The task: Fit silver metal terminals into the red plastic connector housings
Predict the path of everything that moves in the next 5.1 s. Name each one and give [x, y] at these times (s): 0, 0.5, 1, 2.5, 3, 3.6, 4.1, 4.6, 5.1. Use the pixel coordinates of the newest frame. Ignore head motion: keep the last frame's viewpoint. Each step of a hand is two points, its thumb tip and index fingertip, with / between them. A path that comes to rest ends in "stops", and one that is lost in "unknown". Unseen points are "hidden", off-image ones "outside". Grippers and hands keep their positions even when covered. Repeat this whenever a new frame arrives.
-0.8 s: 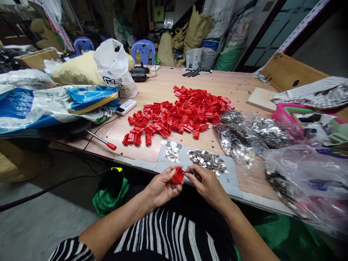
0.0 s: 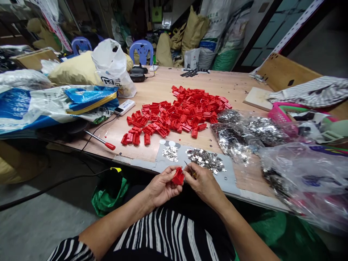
red plastic connector housing: [178, 177] [178, 178] [179, 178] [165, 171] [163, 169] [167, 167] stops
small yellow-handled screwdriver: [191, 171] [195, 170] [194, 173] [198, 169] [191, 165] [185, 160] [186, 163] [185, 166] [185, 167]
left hand: [177, 171]/[179, 168] [177, 171]/[179, 168] [178, 171]/[184, 170] [166, 171]/[165, 158] [166, 171]/[163, 162] [171, 170]/[166, 163] [174, 174]/[169, 167] stops
right hand: [185, 172]/[186, 176] [185, 170]/[187, 172] [186, 173]/[190, 174] [195, 168]/[193, 168] [178, 160]/[177, 161] [181, 161]/[178, 162] [175, 163]/[177, 166] [175, 164]/[178, 169] [174, 166]/[179, 170]

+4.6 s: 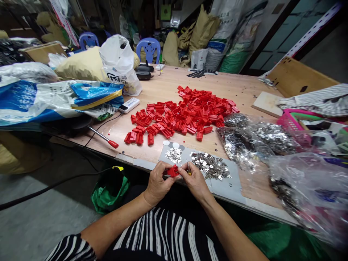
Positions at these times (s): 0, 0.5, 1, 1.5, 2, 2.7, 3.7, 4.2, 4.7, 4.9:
red plastic connector housing: [173, 172] [172, 172] [169, 170] [170, 169] [170, 169] [174, 172] [150, 158] [149, 155] [147, 152] [147, 151]
red plastic connector housing: hidden hidden hidden hidden hidden hidden hidden [151, 138] [160, 145] [166, 151]
small yellow-handled screwdriver: [189, 170] [189, 171] [186, 172] [181, 176] [177, 176] [183, 175] [188, 165] [186, 164] [191, 167] [192, 167]
left hand: [178, 175]/[174, 169] [177, 177]/[174, 169] [172, 175]/[173, 165] [172, 175]/[176, 164] [172, 175]/[175, 165] [172, 165]/[171, 168] [151, 156]/[151, 159] [154, 142]/[149, 137] [154, 150]/[158, 150] [160, 156]/[164, 157]
right hand: [179, 167]/[182, 172] [178, 169]/[183, 174] [184, 174]/[179, 169] [180, 176]/[176, 176] [178, 176]/[175, 177] [182, 177]/[176, 164] [186, 165]/[185, 163] stops

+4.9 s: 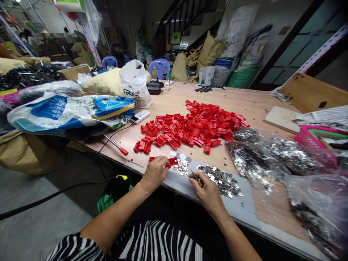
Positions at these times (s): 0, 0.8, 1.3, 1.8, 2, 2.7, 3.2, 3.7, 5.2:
red plastic connector housing: [172, 162] [184, 182] [184, 186] [183, 184] [183, 185] [177, 183] [175, 183] [179, 183] [182, 187]
small yellow-handled screwdriver: [198, 181] [200, 183] [201, 186] [198, 194] [198, 196] [219, 187] [210, 185] [214, 186] [201, 192]
left hand: [167, 166]/[170, 168] [189, 188]/[184, 177] [185, 183]/[186, 177] [186, 185]/[184, 173] [187, 188]/[185, 175] [182, 190]/[178, 176] [180, 189]/[173, 179] [185, 190]/[180, 179] [185, 191]/[186, 181]
right hand: [192, 178]/[190, 178] [192, 182]/[191, 182] [193, 186]/[193, 188] [190, 192]/[188, 195] [190, 195]/[186, 195] [213, 185]/[211, 185] [206, 184]/[206, 185] [206, 182]/[207, 180] [192, 188]/[191, 188]

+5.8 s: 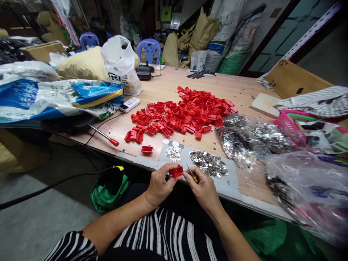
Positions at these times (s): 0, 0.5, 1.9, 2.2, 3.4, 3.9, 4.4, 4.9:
red plastic connector housing: [176, 172] [175, 173] [168, 167] [169, 166] [169, 166] [170, 166] [166, 160] [171, 167]
small yellow-handled screwdriver: [193, 176] [191, 174] [184, 172] [181, 173] [178, 172] [181, 170] [185, 167] [183, 171]
left hand: [180, 176]/[180, 165] [178, 175]/[179, 166] [171, 171]/[174, 163] [171, 170]/[175, 161] [171, 170]/[175, 162] [171, 171]/[176, 162] [170, 163]/[168, 156] [169, 161]/[173, 162]
right hand: [185, 173]/[186, 176] [184, 173]/[185, 177] [182, 171]/[178, 169] [179, 174]/[176, 172] [178, 171]/[174, 173] [176, 171]/[172, 173] [185, 168]/[180, 165] [181, 172]/[174, 161]

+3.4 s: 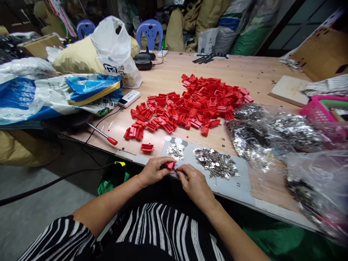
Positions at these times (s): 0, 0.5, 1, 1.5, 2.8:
red plastic connector housing: [170, 166] [171, 167] [166, 161] [172, 169] [152, 151]
small yellow-handled screwdriver: [180, 173] [183, 171] [187, 168] [185, 174] [206, 162]
left hand: [173, 171]/[177, 162] [173, 172]/[178, 162] [171, 164]/[168, 157] [170, 162]/[174, 163] [151, 156]/[153, 155]
right hand: [180, 172]/[176, 173] [178, 172]/[174, 173] [187, 170]/[183, 166] [183, 175]/[176, 162] [204, 162]/[203, 159]

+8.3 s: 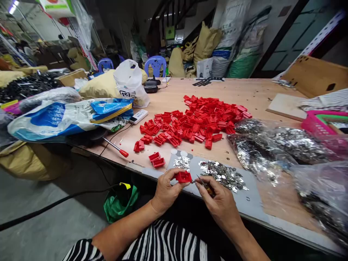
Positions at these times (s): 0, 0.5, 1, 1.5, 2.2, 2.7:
red plastic connector housing: [184, 177] [185, 182] [185, 184] [187, 187] stops
left hand: [189, 182]/[186, 172] [189, 185]/[190, 176] [189, 188]/[190, 179] [190, 189]/[192, 181] [191, 191]/[192, 182] [187, 189]/[193, 182]
right hand: [198, 183]/[197, 182] [197, 183]/[195, 183] [198, 186]/[195, 187] [199, 189]/[196, 188] [197, 185]/[198, 188] [195, 186]/[196, 192]

